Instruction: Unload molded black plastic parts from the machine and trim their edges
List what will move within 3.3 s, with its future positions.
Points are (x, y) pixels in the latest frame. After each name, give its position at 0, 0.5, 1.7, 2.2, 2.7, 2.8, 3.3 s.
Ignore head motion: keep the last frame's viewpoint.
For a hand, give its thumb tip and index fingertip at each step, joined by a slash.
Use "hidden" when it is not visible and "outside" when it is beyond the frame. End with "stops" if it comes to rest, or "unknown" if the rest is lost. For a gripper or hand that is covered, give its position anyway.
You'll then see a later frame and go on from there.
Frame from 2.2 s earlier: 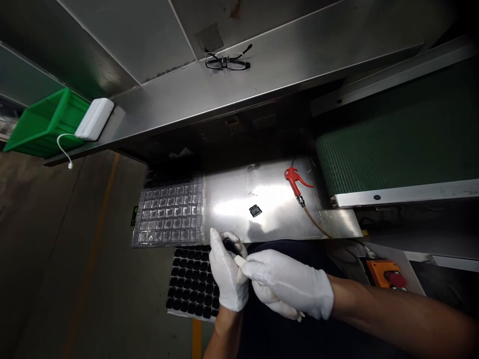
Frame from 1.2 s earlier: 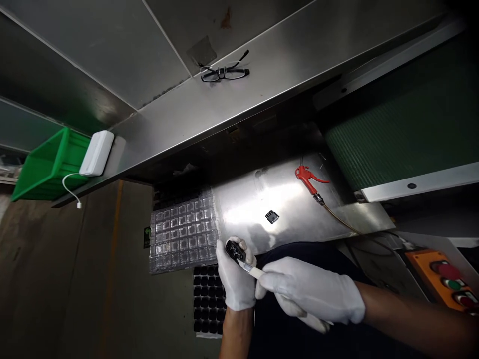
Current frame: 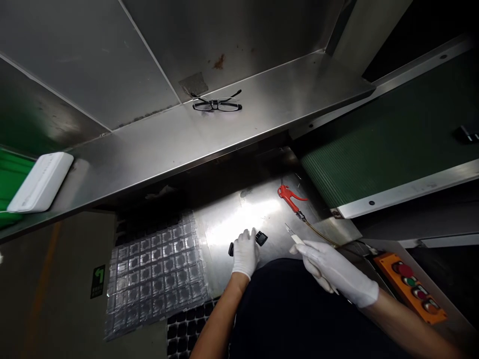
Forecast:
square ribbed black plastic part: (260, 238) (258, 233) (258, 260) (259, 260) (253, 260) (254, 260) (251, 263)
white-handled trimming knife: hidden hidden hidden hidden (277, 236) (275, 235) (266, 239)
left hand: (254, 244)/(254, 229) (266, 235)/(263, 227) (243, 247)/(262, 242) (250, 251)/(253, 238) (252, 256)/(254, 274) (251, 257)/(255, 266) (258, 263)/(271, 267)

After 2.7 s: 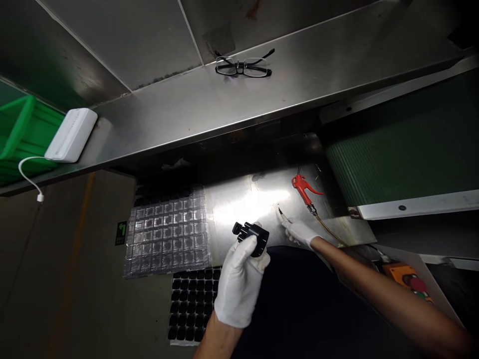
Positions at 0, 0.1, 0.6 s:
white-handled trimming knife: (286, 219) (283, 219) (272, 221)
left hand: (255, 235)/(254, 252) (254, 235)/(256, 244) (261, 242)/(273, 249)
right hand: (279, 220)/(282, 228) (277, 219)/(281, 226) (289, 208)/(292, 202)

